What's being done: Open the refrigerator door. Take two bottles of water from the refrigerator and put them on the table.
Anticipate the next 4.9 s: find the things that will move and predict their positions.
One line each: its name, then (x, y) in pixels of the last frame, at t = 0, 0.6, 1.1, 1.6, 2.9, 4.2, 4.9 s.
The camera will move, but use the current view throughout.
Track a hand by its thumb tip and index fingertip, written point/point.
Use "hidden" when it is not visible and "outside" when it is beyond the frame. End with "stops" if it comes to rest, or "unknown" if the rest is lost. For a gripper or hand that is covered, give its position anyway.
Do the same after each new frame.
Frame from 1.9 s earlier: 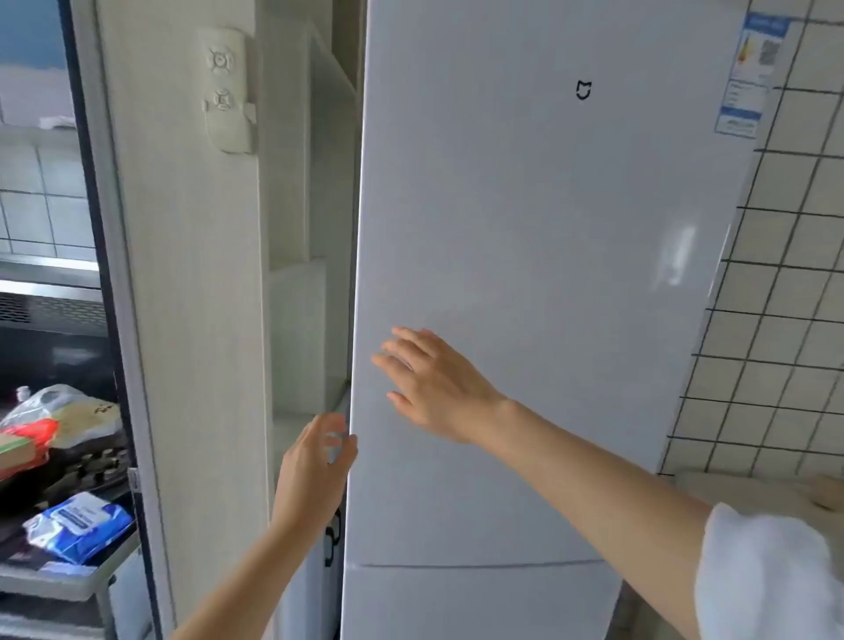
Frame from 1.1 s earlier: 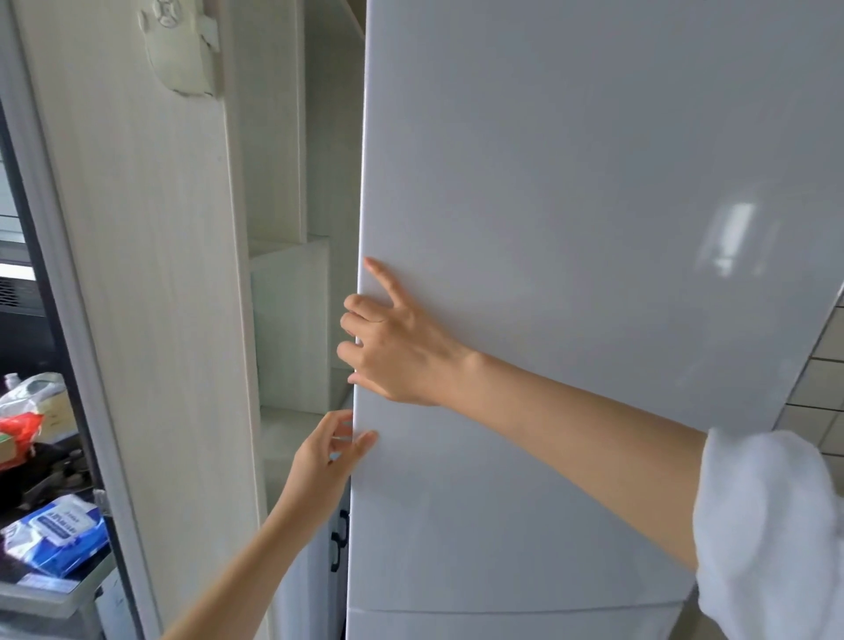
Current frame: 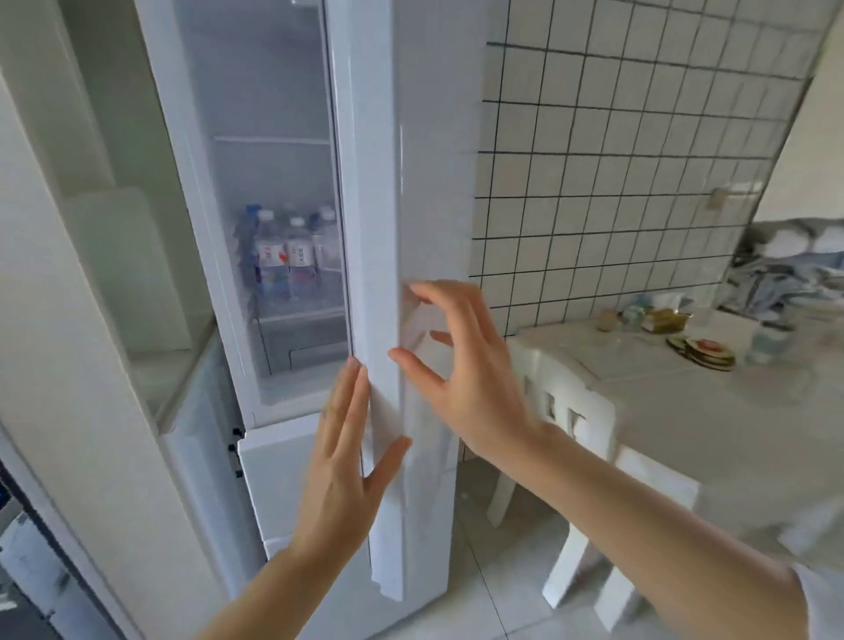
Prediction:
white upper refrigerator door: (415, 251) (582, 269) (598, 234) (584, 223) (405, 251) stops
left hand: (407, 432)/(360, 365) (675, 439)/(659, 378) (728, 404)/(746, 350) (722, 364)/(741, 326) (569, 393)/(570, 369) (289, 266)/(273, 249) (292, 269)/(267, 258)
right hand: (395, 346)/(410, 288) (724, 341)/(731, 292) (793, 293)/(791, 271) (783, 271)/(787, 255) (626, 338)/(611, 317) (286, 266)/(302, 249) (294, 276)/(312, 240)

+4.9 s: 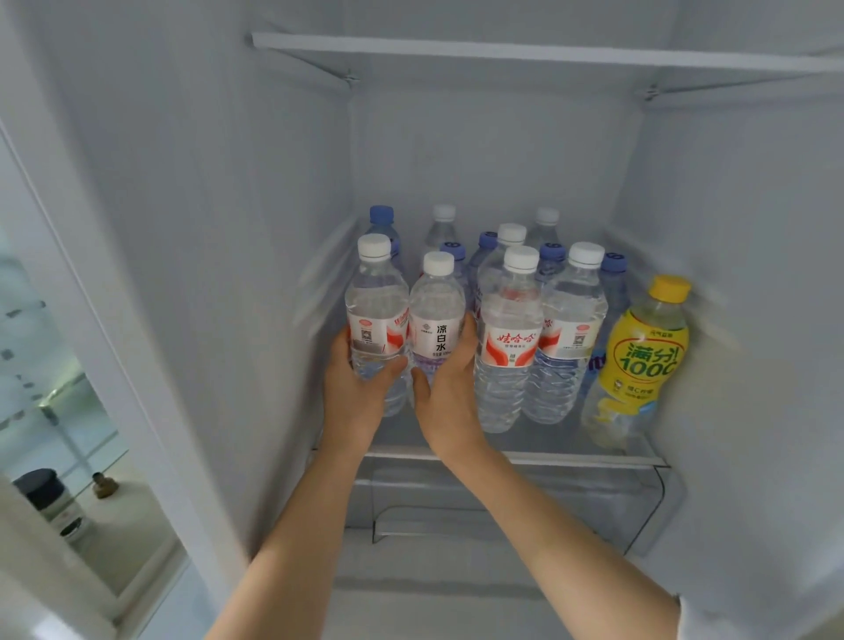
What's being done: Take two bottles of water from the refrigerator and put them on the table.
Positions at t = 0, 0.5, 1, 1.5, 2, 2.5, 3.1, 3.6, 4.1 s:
water bottle with red and white label: (377, 327) (363, 360) outside hidden hidden hidden hidden hidden hidden
water bottle with white label and black lettering: (437, 330) (442, 364) (546, 612) hidden hidden hidden hidden hidden hidden
left hand: (406, 359)/(368, 323) (401, 405)/(356, 360) outside/(364, 630) unknown
right hand: (411, 368)/(461, 305) (408, 407)/(468, 331) outside unknown

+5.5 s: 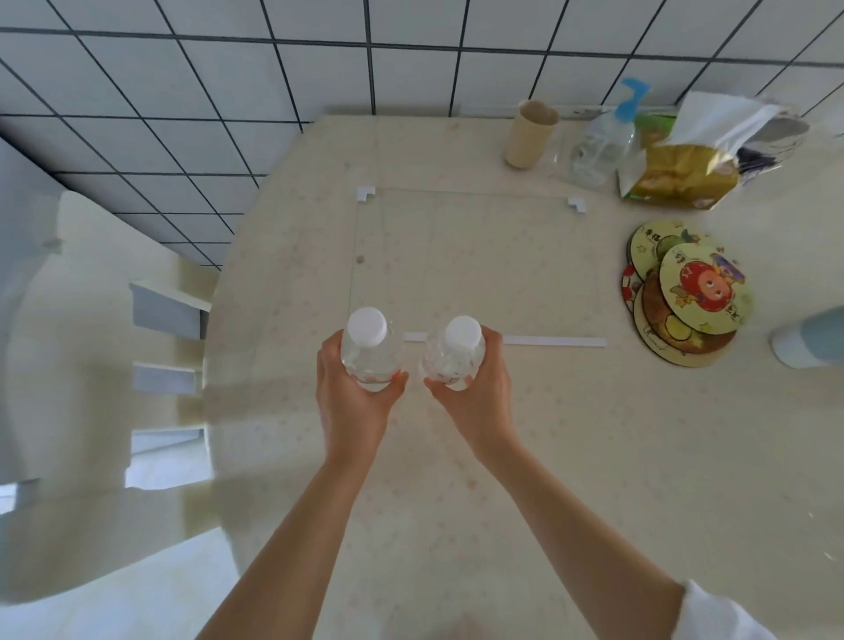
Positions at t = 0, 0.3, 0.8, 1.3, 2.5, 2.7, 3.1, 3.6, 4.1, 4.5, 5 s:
left hand: (407, 375)/(349, 333) (407, 372)/(349, 329) (378, 390)/(347, 354) outside/(388, 626) unknown
right hand: (426, 381)/(466, 334) (426, 381)/(463, 334) (450, 397)/(481, 356) (501, 607)/(505, 563) outside unknown

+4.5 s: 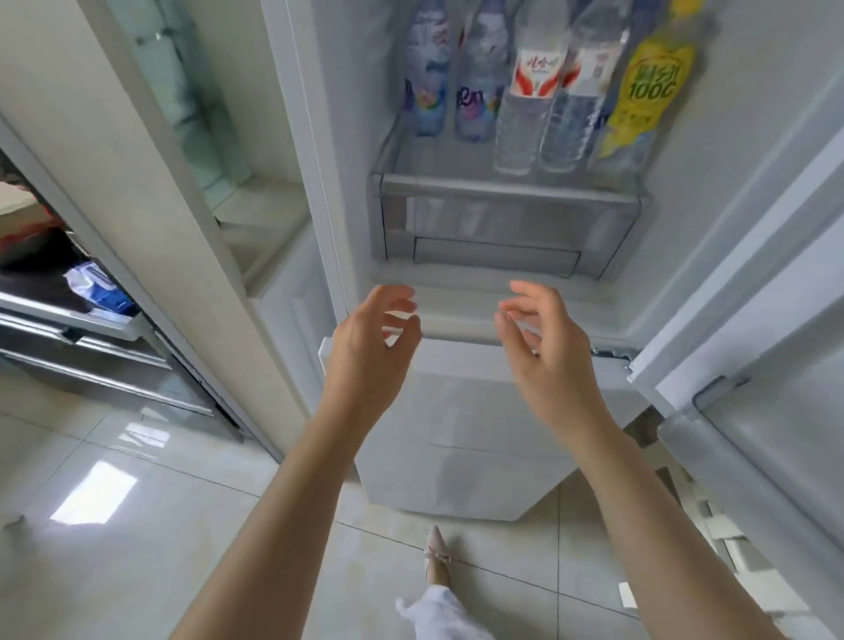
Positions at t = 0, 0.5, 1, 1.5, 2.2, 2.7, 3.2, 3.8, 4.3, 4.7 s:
water bottle with red and white label: (533, 82) (533, 82) (535, 79) (533, 79) (480, 68) (472, 258) outside hidden hidden outside
water bottle with red and white label: (583, 83) (583, 83) (593, 69) (589, 68) (586, 80) (592, 326) outside hidden hidden hidden
left hand: (410, 317)/(416, 296) (471, 161)/(466, 132) (544, 134)/(510, 79) (543, 132)/(510, 78) (500, 135)/(462, 83) (470, 351)/(459, 274) outside unknown
right hand: (500, 315)/(510, 285) (548, 127)/(579, 106) (557, 115)/(618, 72) (549, 109)/(619, 66) (530, 129)/(605, 87) (505, 358)/(603, 344) outside unknown

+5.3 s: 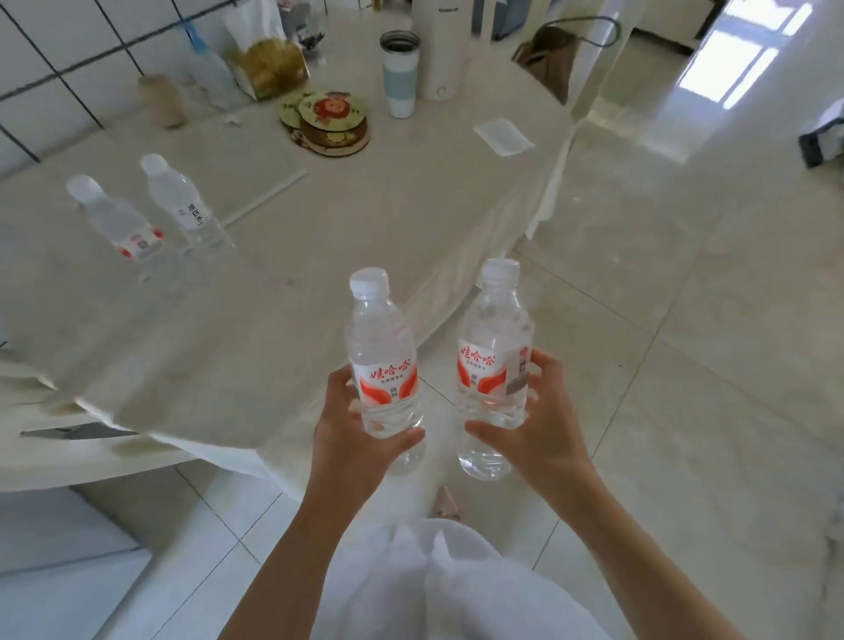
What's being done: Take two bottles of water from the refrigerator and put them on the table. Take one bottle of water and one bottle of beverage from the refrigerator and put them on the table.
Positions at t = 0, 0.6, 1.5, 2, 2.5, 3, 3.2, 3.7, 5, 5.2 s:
water bottle with red and white label: (384, 372) (277, 221) (229, 155) (229, 170) (227, 182) (230, 168) (230, 168) (230, 168) hidden hidden
water bottle with red and white label: (492, 369) (372, 205) (274, 126) (275, 144) (276, 157) (271, 142) (271, 142) (271, 142) hidden hidden
left hand: (426, 436)/(371, 373) (330, 277)/(275, 246) (268, 189)/(224, 172) (267, 196)/(220, 186) (264, 203)/(220, 199) (256, 203)/(223, 200) (250, 209)/(236, 206) (320, 283)/(310, 269) outside outside
right hand: (462, 431)/(511, 356) (367, 259)/(388, 201) (273, 171)/(283, 126) (271, 180)/(283, 143) (270, 192)/(281, 151) (285, 177)/(294, 146) (296, 181)/(300, 157) (356, 242)/(344, 229) outside outside

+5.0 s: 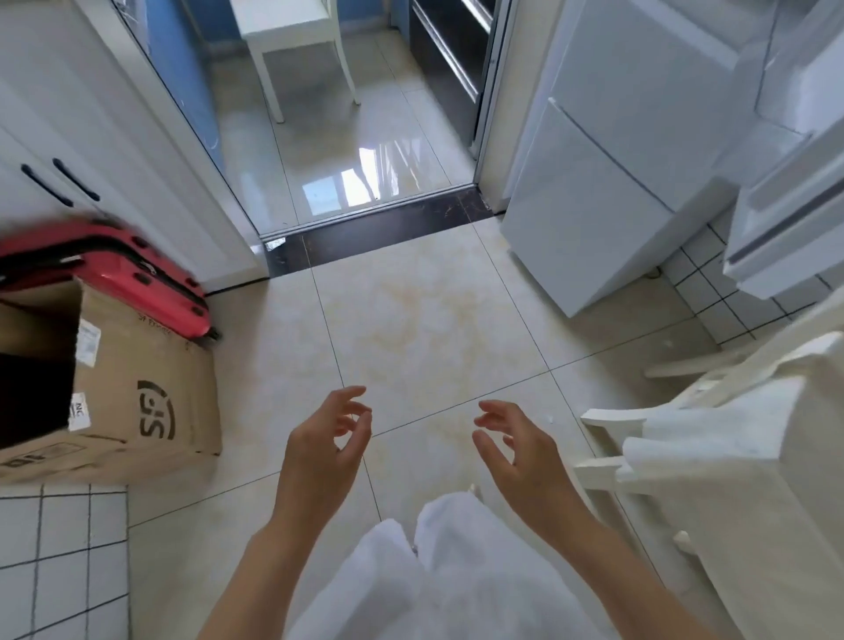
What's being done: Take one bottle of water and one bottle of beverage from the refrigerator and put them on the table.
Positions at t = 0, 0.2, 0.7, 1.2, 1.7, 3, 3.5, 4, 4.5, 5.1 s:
blue-capped water bottle with purple label: hidden hidden hidden hidden outside outside outside outside outside (627, 56)
left hand: (367, 417)/(366, 394) (374, 349)/(375, 326) (420, 167)/(423, 152) (456, 83)/(467, 71) outside outside outside outside outside outside
right hand: (477, 432)/(477, 405) (463, 364)/(465, 342) (479, 176)/(485, 162) (512, 79)/(524, 71) outside outside outside outside outside outside

